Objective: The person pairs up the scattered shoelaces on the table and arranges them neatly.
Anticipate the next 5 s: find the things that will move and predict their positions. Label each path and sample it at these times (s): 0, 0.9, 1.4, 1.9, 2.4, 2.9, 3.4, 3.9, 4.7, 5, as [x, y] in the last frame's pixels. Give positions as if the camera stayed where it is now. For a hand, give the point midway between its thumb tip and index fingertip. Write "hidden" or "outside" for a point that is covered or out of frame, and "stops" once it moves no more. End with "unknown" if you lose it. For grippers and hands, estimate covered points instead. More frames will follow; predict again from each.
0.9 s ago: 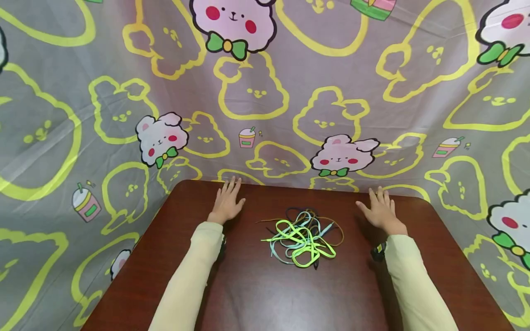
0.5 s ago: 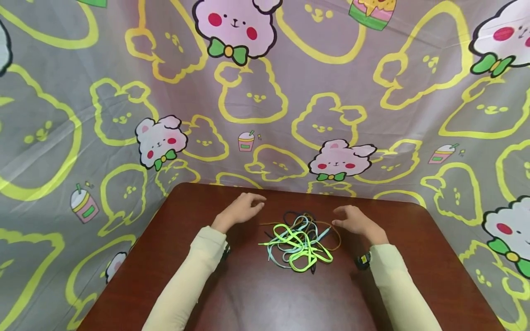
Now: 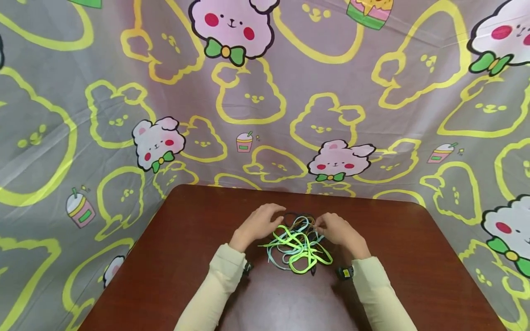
mustard-brown shoelace: [316, 227] [305, 216] [310, 213] [315, 212] [311, 209] [307, 201] [305, 198] [306, 199] [302, 193] [302, 193]
left hand: [286, 214] [294, 222] [287, 216] [284, 212] [275, 212] [258, 197] [247, 187] [231, 185] [215, 178] [207, 181]
right hand: [315, 231] [317, 219] [338, 219] [350, 217] [364, 212] [374, 210] [381, 210] [394, 210] [399, 204] [405, 202]

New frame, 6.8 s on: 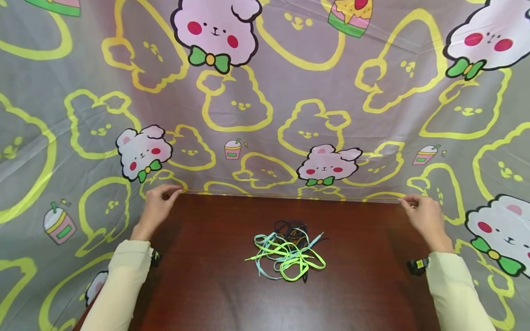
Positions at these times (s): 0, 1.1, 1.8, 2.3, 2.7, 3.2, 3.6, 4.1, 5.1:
mustard-brown shoelace: [290, 197] [293, 206] [293, 213] stops
left hand: [180, 190] [181, 202] [180, 207] [181, 210] [183, 214] [205, 199] [253, 212] [277, 232] [287, 235]
right hand: [402, 201] [406, 215] [409, 222] [410, 224] [409, 227] [360, 215] [311, 226] [296, 240] [294, 230]

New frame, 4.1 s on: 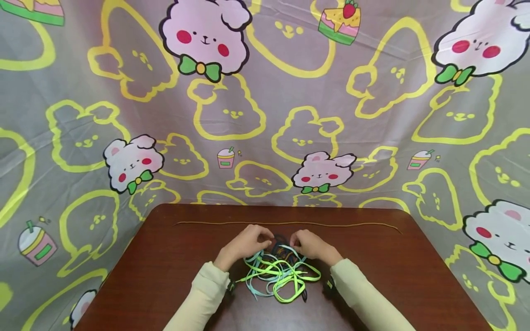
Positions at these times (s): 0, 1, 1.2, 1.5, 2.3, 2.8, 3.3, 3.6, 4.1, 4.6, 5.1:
mustard-brown shoelace: [288, 255] [284, 246] [286, 243] [290, 237] [301, 232] [303, 229] [302, 227] [300, 233] [297, 231] [297, 229] [302, 224]
left hand: [272, 242] [282, 245] [285, 247] [290, 250] [265, 252] [246, 245] [232, 239] [232, 237] [229, 234] [219, 227] [210, 222]
right hand: [292, 249] [290, 240] [291, 237] [295, 233] [355, 215] [377, 221] [394, 225] [390, 236] [386, 237] [398, 241] [420, 237]

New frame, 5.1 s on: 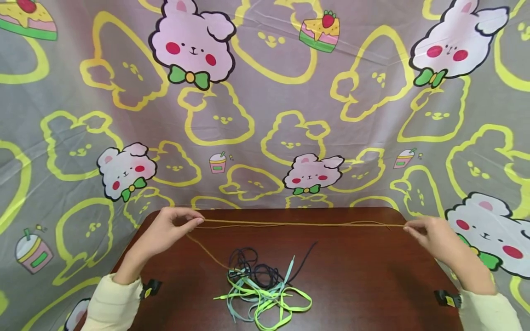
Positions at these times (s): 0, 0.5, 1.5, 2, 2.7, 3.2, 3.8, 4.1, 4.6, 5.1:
mustard-brown shoelace: [291, 223] [297, 220] [292, 207] [288, 209] [282, 209] [279, 217] [275, 231] [273, 231] [273, 229] [275, 225]
left hand: [202, 224] [192, 221] [164, 212] [153, 210] [147, 210] [154, 220] [159, 233] [157, 237] [160, 235] [162, 233]
right hand: [405, 232] [423, 217] [425, 203] [428, 202] [426, 203] [413, 215] [403, 233] [400, 237] [398, 235] [398, 232]

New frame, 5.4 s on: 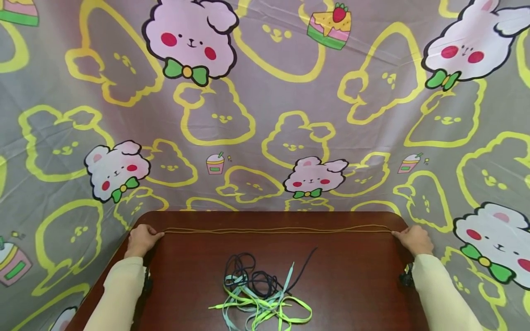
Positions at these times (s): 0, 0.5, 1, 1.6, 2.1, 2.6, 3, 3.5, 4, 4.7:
dark navy shoelace: [263, 282] [263, 282] [263, 282] [266, 283] [288, 260] [295, 246] [292, 242] [289, 237] [289, 231] [294, 225]
left hand: [157, 237] [191, 214] [250, 221] [274, 238] [300, 247] [296, 260] [287, 254] [274, 251] [260, 245] [248, 240]
right hand: [399, 237] [352, 222] [303, 274] [300, 281] [291, 254] [308, 243] [314, 238] [331, 228] [346, 222] [377, 214]

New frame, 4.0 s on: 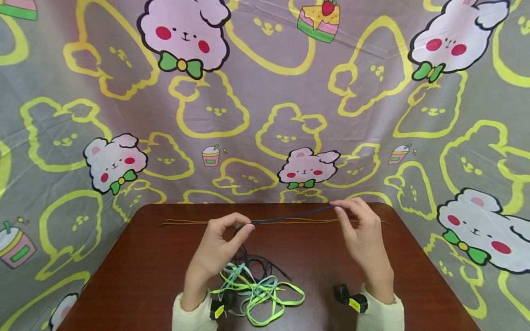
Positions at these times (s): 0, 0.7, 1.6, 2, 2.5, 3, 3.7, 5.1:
dark navy shoelace: [282, 218] [286, 212] [293, 210] [298, 209] [297, 209] [290, 209] [277, 204] [276, 211]
left hand: [253, 229] [242, 224] [240, 223] [236, 223] [208, 222] [181, 220] [156, 208] [153, 207]
right hand: [334, 207] [364, 199] [384, 200] [398, 198] [415, 199] [419, 202] [406, 200] [405, 212]

